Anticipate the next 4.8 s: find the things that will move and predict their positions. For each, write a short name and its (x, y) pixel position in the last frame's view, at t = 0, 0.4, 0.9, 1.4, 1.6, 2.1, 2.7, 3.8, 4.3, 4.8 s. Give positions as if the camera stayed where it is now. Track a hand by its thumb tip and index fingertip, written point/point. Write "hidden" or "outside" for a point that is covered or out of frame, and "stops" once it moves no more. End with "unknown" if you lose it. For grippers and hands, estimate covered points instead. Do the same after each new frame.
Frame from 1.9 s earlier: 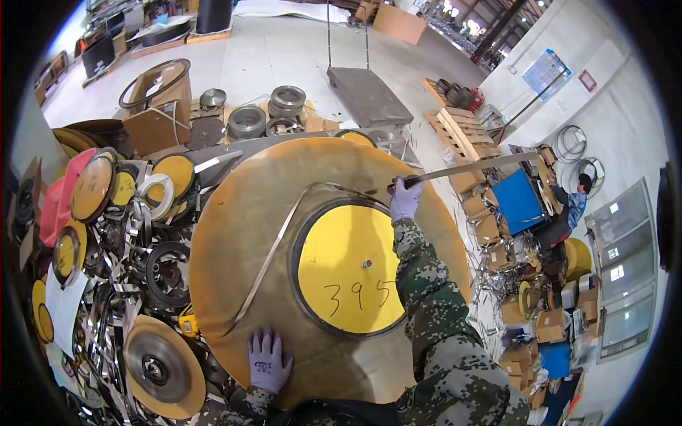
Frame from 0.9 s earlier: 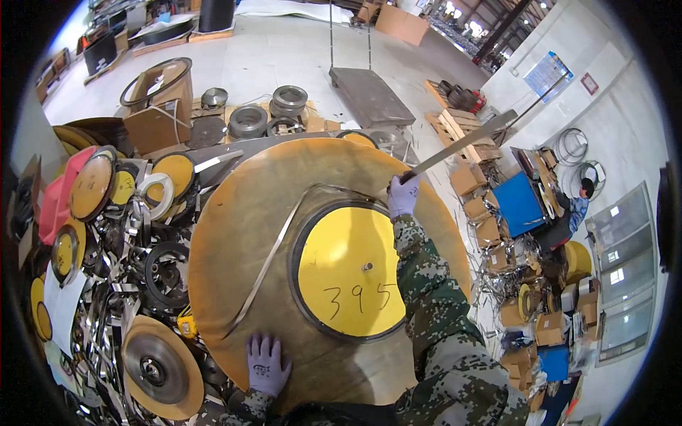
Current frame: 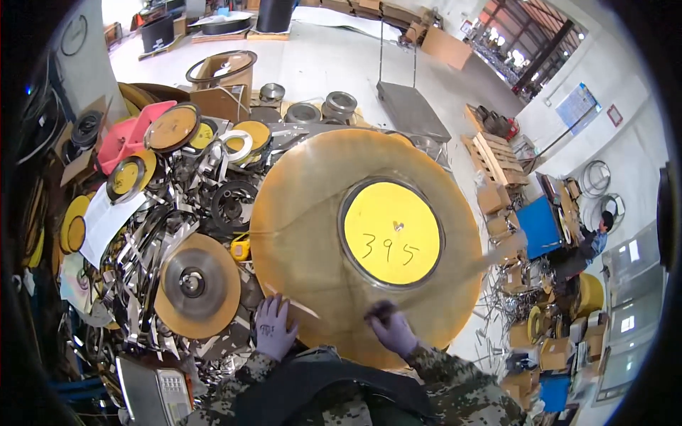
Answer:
long flat metal bar: (453, 275) (469, 329) (354, 273) (389, 211) (372, 217) (371, 270) (245, 317) (249, 310) stops
left hand: (295, 323)/(286, 305) (310, 289)/(295, 269) (351, 292)/(338, 267) (337, 292)/(329, 273) (327, 312)/(322, 291) (186, 313)/(167, 305) (190, 300)/(173, 294) (194, 301)/(175, 295) unknown
right hand: (372, 319)/(373, 310) (444, 376)/(453, 361) (375, 329)/(376, 312) (394, 249)/(396, 235) (388, 260)/(388, 244) (383, 321)/(385, 306) (301, 349)/(293, 337) (307, 342)/(298, 329) stops

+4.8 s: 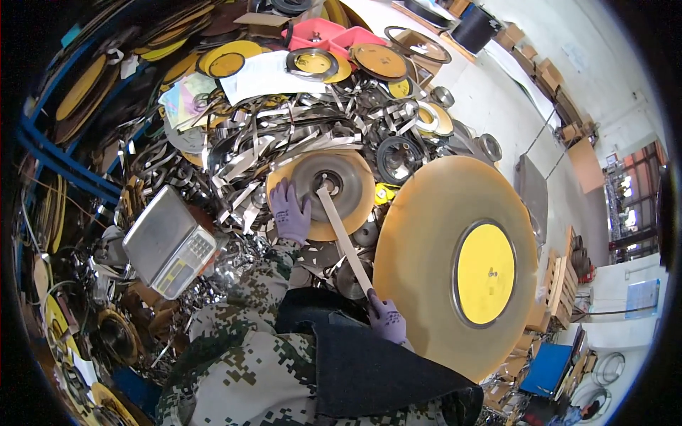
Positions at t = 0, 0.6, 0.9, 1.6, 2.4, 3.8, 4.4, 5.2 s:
long flat metal bar: (347, 246) (480, 357) (470, 352) (467, 353) (485, 306) (516, 358) (520, 269) (472, 381)
left hand: (308, 199)/(291, 182) (291, 218)/(280, 205) (293, 209)/(282, 204) (283, 162)/(279, 165) (356, 211)/(355, 210) (410, 276)/(416, 255) (408, 307)/(415, 281) (435, 262)/(437, 242)
right hand: (369, 307)/(370, 292) (461, 372)/(458, 366) (454, 375)/(449, 370) (452, 378)/(439, 380) (479, 365)/(495, 350) (532, 359)/(531, 362) (534, 285)/(534, 283) (453, 394)/(454, 392)

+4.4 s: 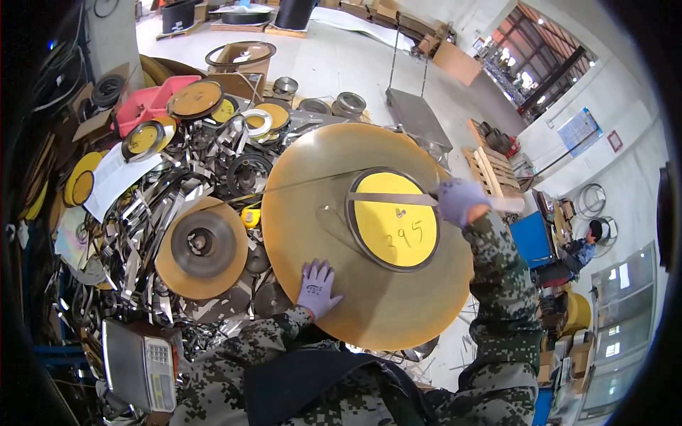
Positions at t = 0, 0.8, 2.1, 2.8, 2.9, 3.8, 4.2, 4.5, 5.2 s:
long flat metal bar: (416, 199) (458, 311) (417, 280) (486, 212) (483, 209) (482, 339) (495, 330) (420, 215) (375, 199)
thin steel strip: (309, 181) (309, 181) (309, 181) (418, 222) (415, 222) (399, 295) (430, 240) stops
left hand: (342, 295)/(331, 269) (340, 241)/(331, 223) (343, 271)/(334, 246) (344, 228)/(332, 209) (344, 230)/(332, 211) (344, 240)/(338, 221) (360, 267)/(352, 244) (352, 259)/(346, 234) (355, 284)/(346, 257)
right hand: (440, 205)/(440, 201) (449, 333)/(449, 330) (404, 329)/(415, 317) (452, 189)/(450, 187) (449, 187)/(447, 185) (438, 332)/(434, 328) (466, 306)/(460, 305) (415, 254)/(423, 244) (390, 237)/(390, 224)

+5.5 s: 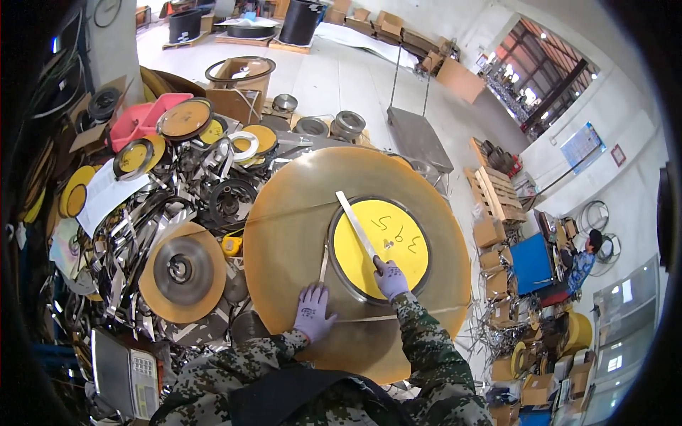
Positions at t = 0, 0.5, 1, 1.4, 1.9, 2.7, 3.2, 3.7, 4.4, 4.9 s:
long flat metal bar: (359, 231) (362, 233) (373, 226) (352, 235) (337, 261) (358, 247) (427, 278) (419, 273) (464, 340) (495, 284)
thin steel strip: (357, 319) (357, 319) (357, 319) (357, 319) (357, 319) (357, 319) (357, 319) (343, 242) (392, 309) (415, 315)
left hand: (335, 316)/(326, 288) (317, 299)/(305, 279) (333, 300)/(322, 283) (317, 289)/(306, 269) (307, 286)/(297, 266) (319, 265)/(306, 240) (331, 270)/(326, 247) (322, 264)/(313, 243) (330, 265)/(320, 242) (335, 278)/(325, 252)
right hand: (376, 272)/(375, 258) (378, 273)/(378, 260) (383, 265)/(385, 252) (371, 279)/(370, 265) (366, 307)/(365, 290) (376, 294)/(386, 293) (417, 302)/(419, 299) (368, 246)/(365, 240) (414, 329)/(412, 323) (448, 294)/(448, 298)

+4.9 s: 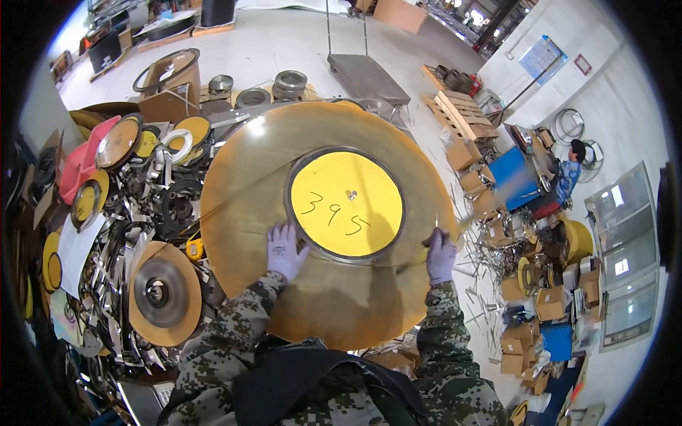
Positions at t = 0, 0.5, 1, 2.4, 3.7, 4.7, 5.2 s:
long flat metal bar: (480, 213) (340, 174) (318, 197) (215, 310) (214, 310) (214, 314) (259, 292)
thin steel strip: (400, 266) (249, 185) stops
left hand: (308, 247)/(290, 223) (325, 266)/(307, 241) (332, 278)/(318, 253) (162, 308)/(144, 307) stops
right hand: (431, 233)/(433, 237) (348, 212)/(352, 194) (342, 240)/(339, 221) (272, 334)/(257, 320) (268, 336)/(253, 322) (268, 339)/(253, 323) (310, 339)/(303, 320)

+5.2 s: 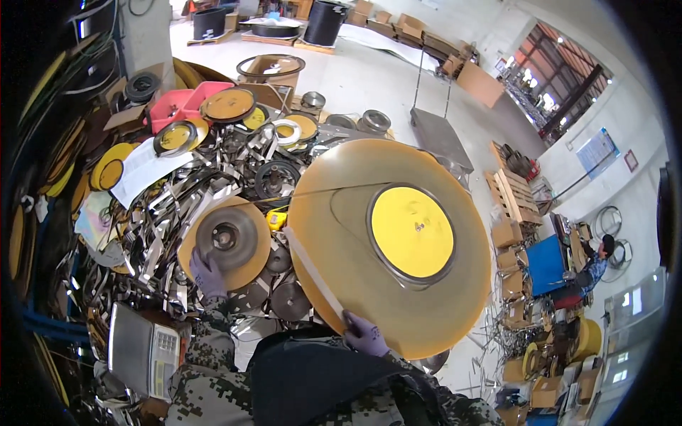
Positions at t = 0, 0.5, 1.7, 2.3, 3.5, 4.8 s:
long flat metal bar: (318, 277) (352, 288) (370, 293) (376, 264) (307, 270) (384, 254)
right hand: (346, 333)/(346, 314) (366, 343)/(370, 327) (375, 338)/(371, 329) (384, 312)/(389, 298) (342, 313)/(337, 298) (393, 301)/(395, 286)

